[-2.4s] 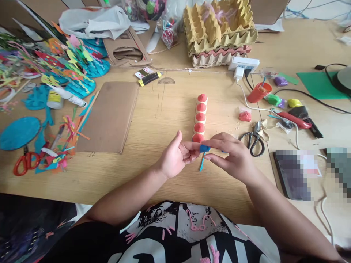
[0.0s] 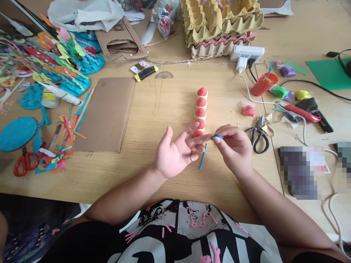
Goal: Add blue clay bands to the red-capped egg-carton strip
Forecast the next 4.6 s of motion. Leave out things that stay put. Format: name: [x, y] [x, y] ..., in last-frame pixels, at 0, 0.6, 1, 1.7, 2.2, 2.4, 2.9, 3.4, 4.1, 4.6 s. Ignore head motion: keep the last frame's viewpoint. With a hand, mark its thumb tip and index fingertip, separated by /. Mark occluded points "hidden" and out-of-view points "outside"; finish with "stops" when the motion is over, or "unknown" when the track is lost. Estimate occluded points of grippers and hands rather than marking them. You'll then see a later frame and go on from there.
blue clay piece: [218, 136] [219, 134] [221, 132] [217, 135] [213, 136] [216, 134] [213, 134] [215, 129] [204, 141] [207, 137]
left hand: [170, 123]/[198, 125] [174, 127]/[207, 136] [173, 125]/[206, 132] [172, 127]/[210, 136] [171, 126]/[209, 132] [171, 126]/[209, 132] [172, 127]/[209, 134] [170, 126]/[209, 135] [170, 130]/[215, 139] [168, 130]/[215, 141]
right hand: [214, 138]/[218, 137] [213, 136]/[217, 133] [215, 135]/[218, 133] [210, 137]/[213, 136] [207, 139]/[207, 134] [210, 138]/[213, 131] [209, 136]/[211, 134] [218, 130]/[215, 132] [207, 144]/[200, 144] [210, 141]/[204, 140]

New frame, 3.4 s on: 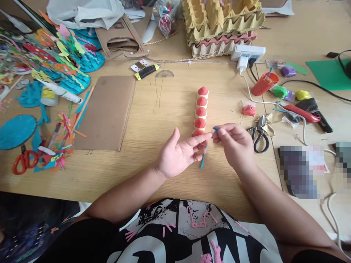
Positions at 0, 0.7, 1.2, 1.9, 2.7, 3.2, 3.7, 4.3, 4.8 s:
blue clay piece: [216, 129] [205, 140] [209, 136] [219, 128] [211, 138] [200, 139] [211, 132] [203, 132] [209, 133]
left hand: [171, 125]/[210, 134] [171, 129]/[216, 138] [169, 129]/[216, 140] [172, 126]/[211, 132] [199, 145]/[206, 130] [202, 145]/[202, 134] [209, 140]/[208, 126] [208, 135]/[204, 131] [206, 136]/[208, 132]
right hand: [219, 129]/[216, 131] [208, 143]/[201, 143] [211, 140]/[205, 139] [221, 128]/[218, 130] [208, 141]/[213, 133] [204, 140]/[205, 139] [215, 122]/[217, 138] [208, 132]/[209, 133] [207, 135]/[207, 131]

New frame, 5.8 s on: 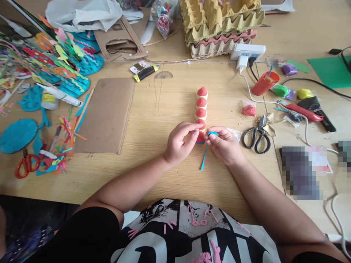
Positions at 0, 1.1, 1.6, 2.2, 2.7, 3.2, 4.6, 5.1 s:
blue clay piece: [213, 134] [203, 138] [205, 141] [202, 137] [210, 133] [205, 139] [202, 139] [206, 138]
left hand: [198, 133]/[203, 126] [208, 142]/[208, 134] [208, 144]/[205, 141] [206, 142]/[206, 135] [190, 127]/[195, 120] [207, 142]/[209, 137] [206, 140]/[208, 136] [206, 140]/[207, 138]
right hand: [210, 136]/[209, 130] [208, 136]/[209, 145] [208, 136]/[212, 154] [207, 136]/[205, 139] [208, 133]/[205, 134] [211, 134]/[207, 150] [208, 136]/[206, 145] [207, 136]/[208, 145]

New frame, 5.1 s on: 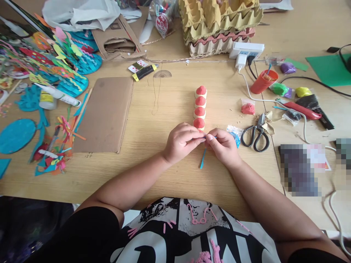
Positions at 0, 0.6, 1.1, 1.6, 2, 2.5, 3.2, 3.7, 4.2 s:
left hand: [205, 138]/[206, 137] [205, 136]/[205, 135] [204, 137]/[205, 134] [203, 135]/[203, 134] [203, 133]/[201, 132] [207, 141]/[205, 130] [205, 138]/[201, 139] [205, 137]/[205, 134] [206, 138]/[205, 129]
right hand: [205, 134]/[207, 143] [207, 135]/[204, 140] [206, 133]/[206, 141] [206, 133]/[206, 143] [205, 133]/[204, 136] [209, 130]/[208, 145] [206, 132]/[205, 145] [208, 133]/[205, 142] [208, 131]/[206, 138]

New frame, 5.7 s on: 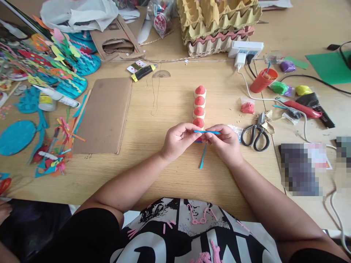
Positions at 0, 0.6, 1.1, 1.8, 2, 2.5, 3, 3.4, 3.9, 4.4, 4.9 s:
blue clay piece: [206, 132] [202, 132] [200, 123] [200, 128] stops
left hand: [202, 134]/[200, 131] [199, 126]/[196, 128] [194, 120]/[193, 121] [194, 125]/[192, 129] [193, 125]/[191, 129] [193, 126]/[191, 129] [193, 124]/[192, 128] [192, 125]/[192, 127] [192, 126]/[191, 127] [191, 126]/[191, 122] [192, 124]/[190, 120]
right hand: [206, 134]/[207, 133] [207, 125]/[206, 131] [205, 123]/[206, 121] [205, 128]/[205, 127] [204, 129]/[204, 128] [204, 129]/[205, 129] [205, 129]/[204, 127] [204, 129]/[204, 127] [205, 129]/[205, 125] [204, 130]/[204, 123] [203, 126]/[207, 120]

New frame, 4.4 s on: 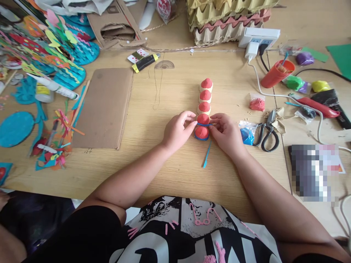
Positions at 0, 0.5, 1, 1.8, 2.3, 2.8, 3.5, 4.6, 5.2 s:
blue clay piece: [203, 125] [205, 124] [207, 124] [210, 127] [210, 128] [210, 129] [207, 129] [204, 131] [202, 132]
red-capped egg-carton strip: [205, 108] [204, 107] [208, 108] [211, 105] [210, 107] [211, 107] [214, 106] [213, 107] [205, 105]
left hand: [195, 122]/[195, 118] [196, 121]/[194, 116] [196, 117]/[195, 115] [203, 121]/[208, 126] [205, 124]/[208, 126] [205, 124]/[207, 127] [201, 121]/[204, 128] [196, 112]/[206, 124] [199, 117]/[210, 122]
right hand: [209, 127]/[209, 119] [208, 123]/[212, 116] [211, 126]/[218, 115] [213, 129]/[220, 119] [213, 127]/[218, 120] [213, 129]/[220, 120] [212, 132]/[220, 121] [209, 134]/[218, 123] [211, 133]/[217, 124]

